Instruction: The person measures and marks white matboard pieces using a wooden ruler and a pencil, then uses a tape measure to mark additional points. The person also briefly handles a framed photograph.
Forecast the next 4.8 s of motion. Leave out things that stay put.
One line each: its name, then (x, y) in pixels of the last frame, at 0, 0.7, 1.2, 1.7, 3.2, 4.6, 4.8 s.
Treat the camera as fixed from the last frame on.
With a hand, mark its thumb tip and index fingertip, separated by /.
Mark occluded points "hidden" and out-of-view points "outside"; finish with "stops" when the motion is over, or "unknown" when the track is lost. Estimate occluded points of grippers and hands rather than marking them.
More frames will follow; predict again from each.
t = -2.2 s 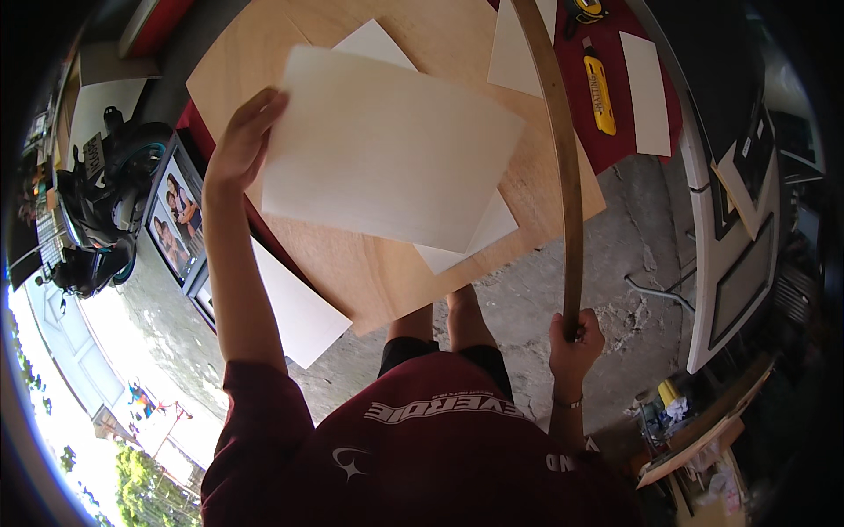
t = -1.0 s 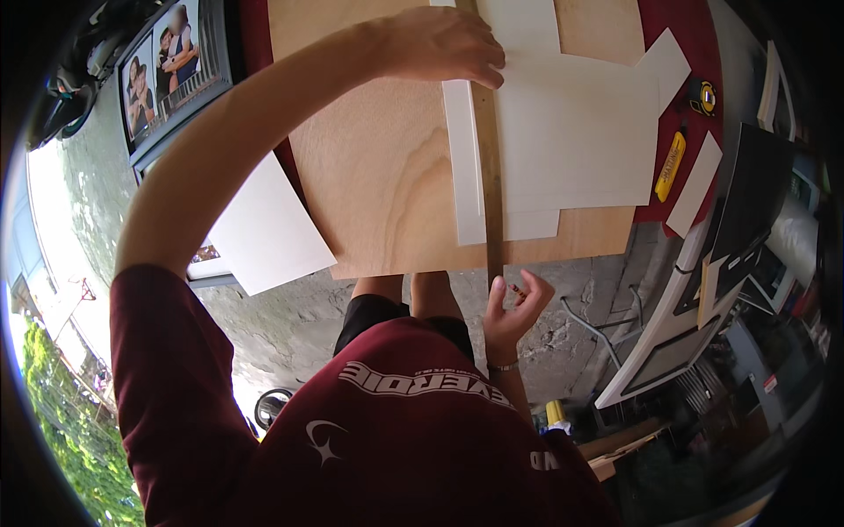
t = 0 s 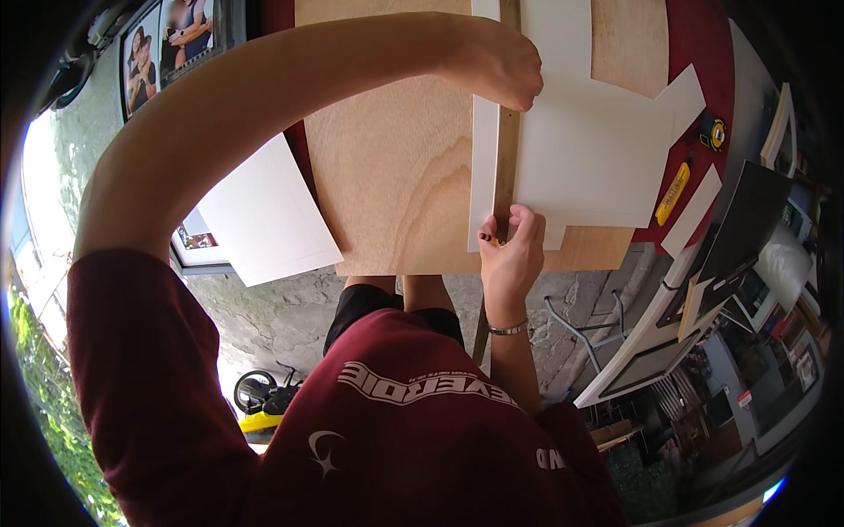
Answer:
long wooden ruler: (506, 152) (507, 153) (506, 155) (509, 156) (504, 150) (474, 115) (552, 146)
yellow pencil: (492, 240) (492, 246) (492, 245) (495, 252) (569, 107) hidden hidden
left hand: (487, 81)/(488, 79) (506, 197)/(501, 120) (507, 197)/(503, 120) (505, 195)/(502, 119) (500, 191)/(501, 115) (479, 145)/(474, 108) (556, 134)/(563, 87)
right hand: (490, 220)/(515, 209) (490, 222)/(514, 209) (491, 223)/(514, 210) (490, 229)/(514, 216) (567, 99)/(560, 86) (471, 286)/(485, 289) (519, 303)/(532, 309)

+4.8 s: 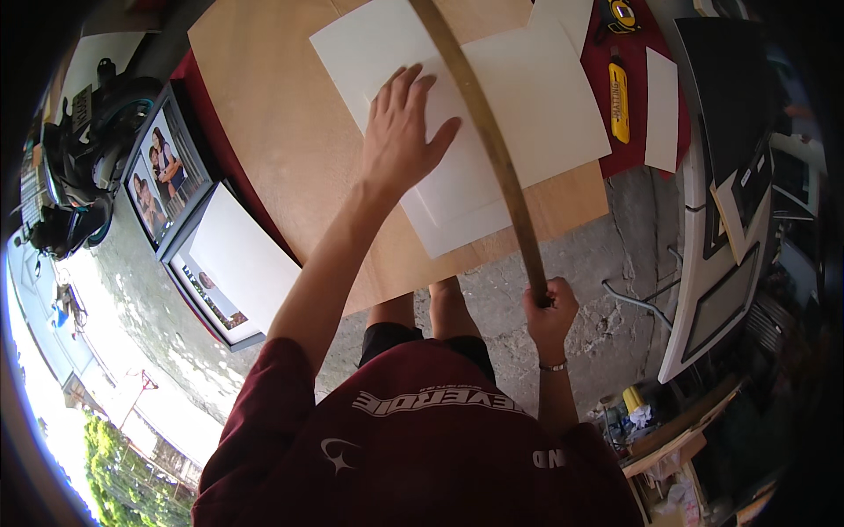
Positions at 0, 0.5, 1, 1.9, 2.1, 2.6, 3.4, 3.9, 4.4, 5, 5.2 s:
white matboard sheet: (493, 119) (485, 121) (458, 119) stops
long wooden ruler: (488, 129) (595, 137) (487, 128) (426, 156) (422, 153) (421, 153) (422, 155) (422, 156) (423, 155) (411, 142) (414, 140)
yellow pencil: hidden hidden hidden (486, 276) (452, 257) (450, 256) (452, 257) (454, 257) (453, 257) (461, 110) (410, 73)
left hand: (455, 118)/(431, 75) (463, 64)/(448, 52) (396, 124)/(396, 131) (374, 71)/(378, 67) (364, 76)/(368, 72) (383, 79)/(381, 69) (384, 70)/(381, 64) (383, 65)/(378, 62) (382, 73)/(385, 61) (426, 185)/(406, 96) (427, 186)/(408, 98)
right hand: (527, 292)/(540, 293) (563, 296)/(574, 312) (508, 294)/(520, 299) (465, 250)/(485, 230) (445, 238)/(461, 213) (447, 241)/(459, 216) (448, 240)/(459, 217) (448, 240)/(460, 216) (448, 240)/(458, 214) (457, 103)/(451, 88) (391, 71)/(392, 48)

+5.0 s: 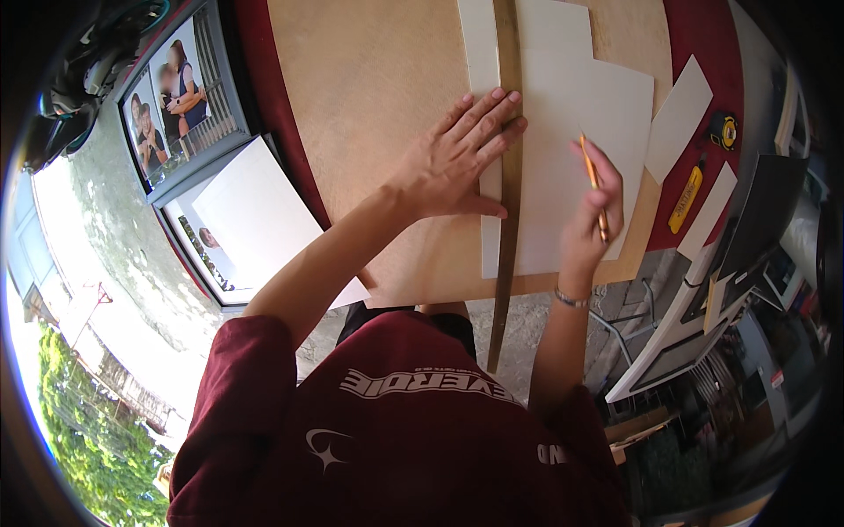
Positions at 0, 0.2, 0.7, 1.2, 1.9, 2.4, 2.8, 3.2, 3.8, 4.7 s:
white matboard sheet: (570, 161) (570, 161) (570, 161) (570, 161) (570, 161) (570, 161) (570, 161) (570, 161) (553, 171) (596, 155)
long wooden ruler: (512, 169) (514, 167) (512, 164) (511, 177) (510, 191) (511, 184) (508, 183) (504, 181) (602, 207) (565, 177)
yellow pencil: (593, 184) (552, 107) (544, 104) (539, 104) (560, 90) (547, 83) (533, 255) hidden hidden hidden
left hand: (506, 214)/(528, 121) (508, 216)/(527, 122) (509, 219)/(525, 122) (509, 213)/(519, 118) (512, 204)/(523, 115) (513, 203)/(516, 114) (508, 204)/(513, 112) (508, 194)/(509, 108) (596, 127)/(610, 59) (471, 90)/(472, 88)
right hand: (602, 186)/(585, 147) (534, 95)/(539, 65) (516, 89)/(524, 55) (510, 79)/(517, 50) (547, 81)/(558, 62) (532, 73)/(536, 60) (523, 248)/(530, 236) (537, 332)/(546, 323) (543, 335)/(553, 339) (531, 336)/(540, 342)

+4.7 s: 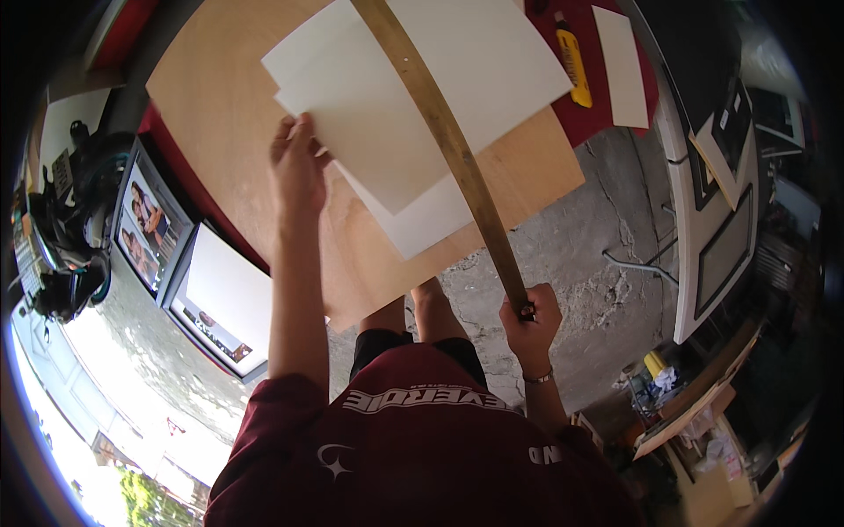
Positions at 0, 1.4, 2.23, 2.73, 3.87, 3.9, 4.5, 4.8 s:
white matboard sheet: (419, 90) (435, 101) stops
long wooden ruler: (446, 132) (361, 160) stops
yellow pencil: hidden (374, 220) (374, 218) (375, 218) (472, 151) (453, 136) (327, 111) (381, 131)
left hand: (301, 115)/(305, 113) (341, 104)/(330, 99) (336, 107)/(332, 97) (338, 104)/(330, 100) (392, 178)/(341, 109) (392, 176)/(340, 109) unknown
right hand: (505, 301)/(516, 302) (411, 206)/(419, 185) (412, 206)/(420, 185) (410, 206)/(419, 185) (475, 134)/(463, 133) (459, 120)/(449, 120) (359, 108)/(360, 100) (406, 132)/(403, 118)

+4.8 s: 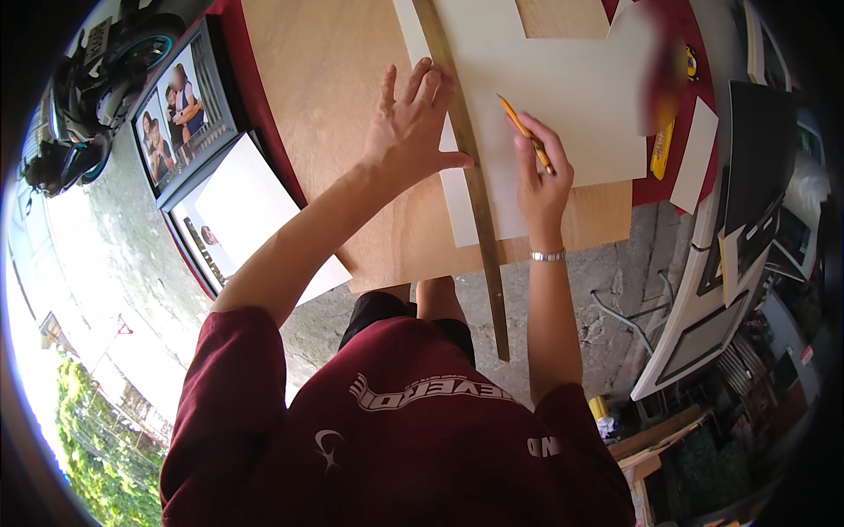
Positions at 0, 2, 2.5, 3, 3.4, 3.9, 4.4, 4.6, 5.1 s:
long wooden ruler: (467, 142) (646, 19) (671, 49) (662, 34) stops
yellow pencil: (525, 133) hidden hidden (654, 45) stops
yellow and black tape measure: (690, 62) (690, 62) (690, 62) (677, 59) (747, 79) (650, 301) (390, 239) (342, 257) (363, 223)
right hand: (513, 132)/(514, 118) (647, 215)/(652, 221) (659, 119)/(666, 109) (650, 51)/(667, 35) (745, 65)/(745, 69) (618, 261)/(585, 157) (384, 277)/(410, 180) (351, 287)/(340, 202) (363, 234)/(389, 181)

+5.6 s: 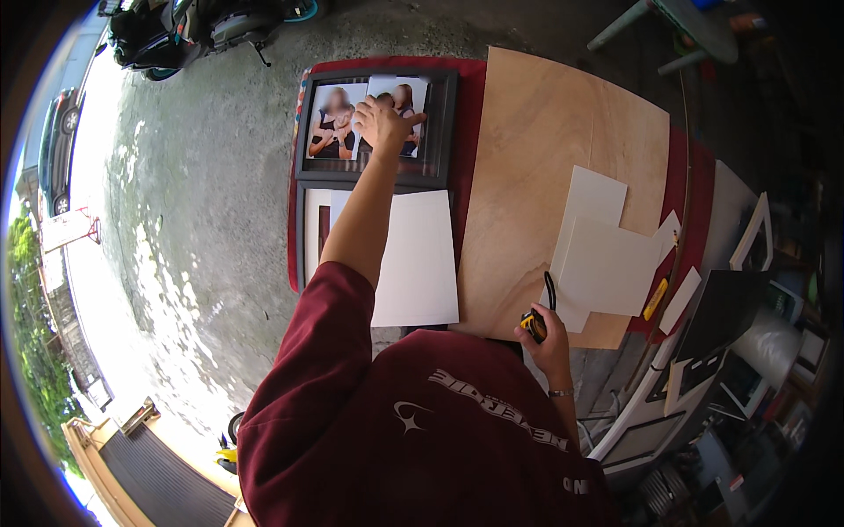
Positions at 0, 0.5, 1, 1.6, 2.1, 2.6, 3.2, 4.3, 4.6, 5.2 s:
yellow and black tape measure: (533, 324) (535, 323) (533, 324) (532, 326) (559, 331) (632, 364) (597, 371) (627, 331) stops
photo print of a couple, one in a blue vest: (396, 113) (402, 114) (403, 117) (403, 119) (397, 128) (564, 301) (576, 294) stops
left hand: (423, 119)/(366, 100) (423, 124)/(367, 101) (414, 117)/(362, 101) (412, 118)/(359, 105) (383, 129)/(378, 124) (555, 289)/(550, 282) (581, 367)/(575, 361) (555, 294)/(547, 289) stops
right hand: (516, 328)/(535, 306) (517, 327)/(537, 304) (515, 329)/(536, 304) (514, 330)/(536, 305) (559, 324)/(555, 311) (632, 351)/(629, 344) (579, 377)/(592, 353) (616, 326)/(620, 328) stops

